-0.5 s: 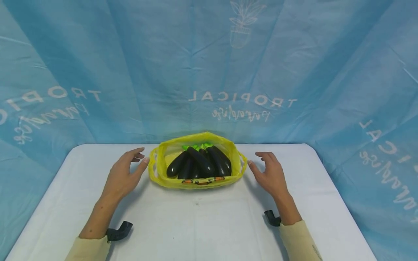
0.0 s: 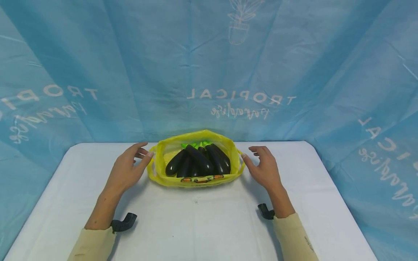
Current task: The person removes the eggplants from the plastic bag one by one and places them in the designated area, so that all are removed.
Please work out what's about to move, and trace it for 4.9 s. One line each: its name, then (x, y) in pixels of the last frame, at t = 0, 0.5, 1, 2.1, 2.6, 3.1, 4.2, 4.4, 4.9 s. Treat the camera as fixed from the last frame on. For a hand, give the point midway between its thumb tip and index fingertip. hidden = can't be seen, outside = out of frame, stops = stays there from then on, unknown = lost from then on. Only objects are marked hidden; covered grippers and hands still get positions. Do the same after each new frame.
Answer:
left hand: (146, 148) (150, 142) (151, 146) (157, 152) stops
right hand: (241, 152) (236, 144) (230, 145) (225, 148) (216, 152) (211, 154) (194, 155) stops

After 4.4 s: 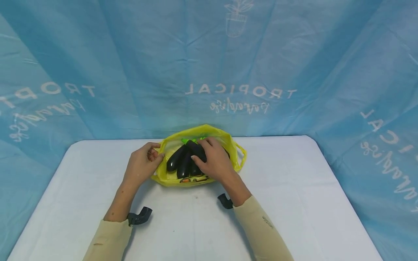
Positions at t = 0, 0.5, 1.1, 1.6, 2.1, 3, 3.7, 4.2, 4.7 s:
dark purple eggplant: (198, 152) (198, 153) (198, 153) (199, 150) (202, 149) (209, 143) (224, 137) (233, 135) (240, 136)
right hand: (190, 149) (191, 152) (194, 152) (195, 151) (198, 150) (208, 145) (222, 140) (231, 138) (238, 138)

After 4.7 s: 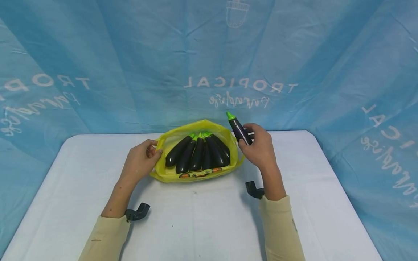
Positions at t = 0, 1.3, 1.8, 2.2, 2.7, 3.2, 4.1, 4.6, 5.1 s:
dark purple eggplant: (240, 130) (250, 140) (253, 147) stops
right hand: (238, 133) (249, 140) (251, 145) (251, 147) (249, 148) (249, 146) (247, 138) (242, 137) (236, 138)

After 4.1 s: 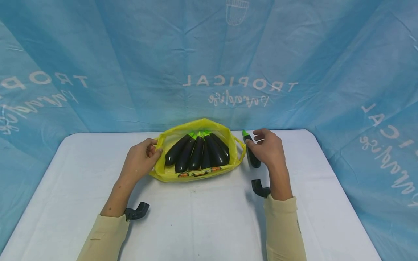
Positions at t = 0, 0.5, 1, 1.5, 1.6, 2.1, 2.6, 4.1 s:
right hand: (246, 137) (242, 136) (235, 137) (224, 139) (223, 140) (217, 143) (213, 146) (210, 150)

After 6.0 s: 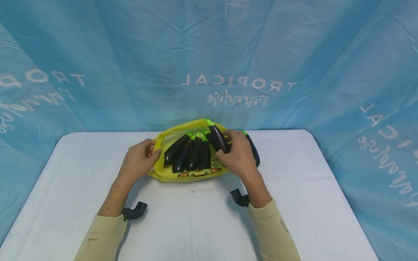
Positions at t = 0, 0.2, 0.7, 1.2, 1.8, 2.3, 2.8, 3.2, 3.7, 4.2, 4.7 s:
dark purple eggplant: (219, 138) (221, 137) (229, 136) (238, 136) (248, 136) (253, 139) (259, 141) (261, 142) (262, 144) (263, 145) (261, 147)
right hand: (217, 142) (219, 142) (227, 140) (235, 139) (246, 139) (250, 140) (255, 141) (258, 141) (259, 142) (260, 144) (260, 145)

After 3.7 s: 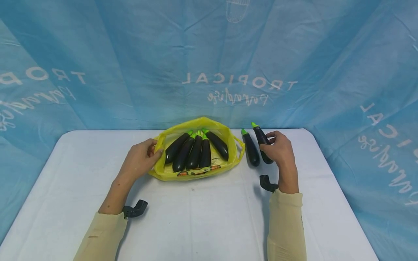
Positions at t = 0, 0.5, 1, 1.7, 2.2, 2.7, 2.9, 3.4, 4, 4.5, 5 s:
right hand: (259, 141) (260, 143) (260, 144) (258, 145) (258, 145) (257, 145) (258, 143) (254, 138) (228, 134) (207, 141) (205, 144)

